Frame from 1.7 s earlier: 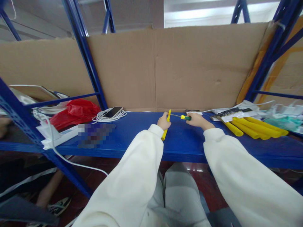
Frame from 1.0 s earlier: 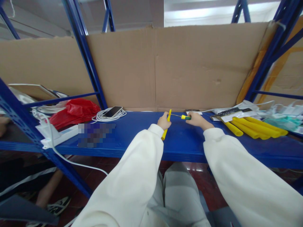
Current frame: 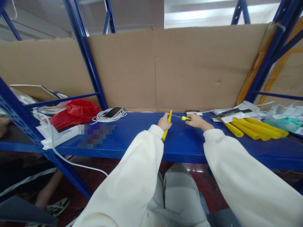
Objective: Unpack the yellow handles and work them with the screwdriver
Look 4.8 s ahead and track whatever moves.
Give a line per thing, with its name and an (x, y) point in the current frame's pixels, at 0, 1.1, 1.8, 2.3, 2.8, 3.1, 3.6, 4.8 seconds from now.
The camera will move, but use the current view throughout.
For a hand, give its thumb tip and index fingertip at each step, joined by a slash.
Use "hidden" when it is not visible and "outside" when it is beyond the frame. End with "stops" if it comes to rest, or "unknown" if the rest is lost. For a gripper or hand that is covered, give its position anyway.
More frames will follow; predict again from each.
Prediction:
green and yellow screwdriver: (185, 119) (185, 118) (185, 118) (185, 118) (186, 119) (186, 119) (185, 123) (183, 124)
left hand: (170, 124)/(170, 116) (170, 124)/(170, 115) (170, 124)/(170, 116) (171, 124)/(170, 115) (171, 124)/(171, 115) (171, 124)/(171, 115) (170, 122)/(170, 114) (175, 126)/(178, 117)
right hand: (186, 122)/(185, 120) (185, 121)/(185, 118) (186, 121)/(185, 119) (185, 121)/(185, 119) (185, 122)/(185, 120) (186, 122)/(185, 121) (184, 126)/(184, 124) (179, 117)/(179, 119)

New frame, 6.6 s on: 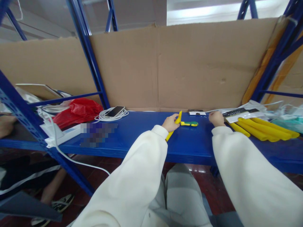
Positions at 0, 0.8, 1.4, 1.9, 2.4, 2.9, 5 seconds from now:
yellow T-shaped scraper handle: (175, 125) (191, 120) (195, 122) (179, 119) (167, 122) stops
left hand: (178, 125)/(179, 116) (197, 115)/(198, 112) (201, 117)/(201, 113) (184, 114)/(184, 110) (171, 115)/(169, 110) (175, 116)/(171, 110) (174, 117)/(170, 110)
right hand: (210, 115)/(208, 115) (210, 113)/(208, 113) (210, 113)/(208, 114) (202, 120)/(198, 120) (203, 123)/(195, 123) (201, 121)/(194, 118) (207, 116)/(212, 116)

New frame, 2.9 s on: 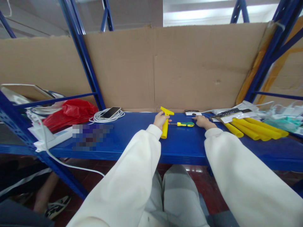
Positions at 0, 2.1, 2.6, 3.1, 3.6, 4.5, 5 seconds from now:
right hand: (197, 121)/(191, 118) (203, 117)/(208, 116) (205, 120)/(207, 121) (205, 120)/(205, 120) (207, 122)/(206, 120) (199, 121)/(193, 117) (201, 120)/(196, 118)

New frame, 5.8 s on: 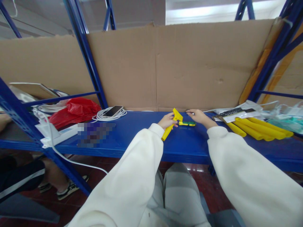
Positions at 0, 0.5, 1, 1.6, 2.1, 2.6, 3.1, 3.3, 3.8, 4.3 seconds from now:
yellow T-shaped scraper handle: (171, 125) (172, 125) (172, 126) (172, 126) (171, 126) (170, 124) (173, 125) (176, 124) (183, 117) (183, 118)
small yellow clamp plate: (178, 115) (184, 110) (191, 119) stops
left hand: (178, 123)/(177, 112) (179, 124)/(180, 114) (179, 123)/(179, 116) (179, 123)/(179, 116) (179, 123)/(179, 116) (177, 119)/(177, 112) (180, 123)/(178, 111) (181, 124)/(180, 112) (186, 121)/(184, 113) (186, 114)/(186, 114)
right hand: (188, 113)/(184, 112) (185, 114)/(185, 115) (195, 120)/(192, 119) (190, 119)/(188, 121) (192, 119)/(187, 120) (189, 113)/(185, 111) (178, 111)/(178, 111) (179, 109)/(182, 111) (189, 107)/(189, 107) (194, 113)/(191, 110)

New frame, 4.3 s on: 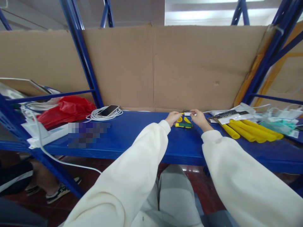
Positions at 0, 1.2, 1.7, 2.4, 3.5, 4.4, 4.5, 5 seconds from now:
yellow T-shaped scraper handle: hidden hidden hidden (244, 126) (244, 126) (242, 125) (242, 125) (235, 116)
black and white card sleeve: hidden hidden hidden (228, 116) (228, 116) (228, 116) (228, 116) (225, 107)
left hand: (182, 115)/(182, 115) (182, 121)/(182, 119) (171, 114)/(174, 113) (163, 119)/(167, 116) stops
right hand: (190, 114)/(188, 111) (190, 115)/(186, 114) (190, 115)/(186, 114) (186, 120)/(185, 122) (182, 118)/(181, 118) (235, 121)/(236, 120) (236, 123)/(237, 122) (229, 114)/(232, 109)

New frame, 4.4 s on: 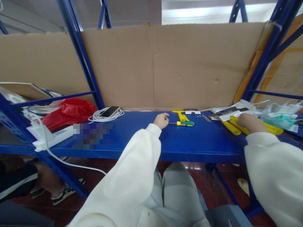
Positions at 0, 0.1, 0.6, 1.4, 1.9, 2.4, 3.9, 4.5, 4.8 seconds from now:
yellow T-shaped scraper handle: (242, 122) (242, 122) (235, 112) (177, 112) (174, 121) (169, 114) (160, 117) (161, 118) (163, 119)
black and white card sleeve: (228, 113) (228, 113) (225, 104) (172, 105) (167, 106) (165, 111) (188, 109) (190, 112) (191, 112)
left hand: (166, 118)/(169, 115) (166, 118)/(169, 115) (166, 118)/(169, 115) (171, 112)/(173, 109) (166, 108)/(167, 107) (161, 104)/(163, 106) (156, 113)/(154, 110) (159, 114)/(156, 110) (160, 114)/(156, 110)
right hand: (235, 118)/(237, 117) (237, 120)/(237, 118) (230, 111)/(233, 106) (174, 111)/(174, 104) (170, 111)/(171, 105) (171, 109)/(174, 112) (193, 107)/(196, 106) (194, 110)/(196, 108) (195, 110)/(197, 107)

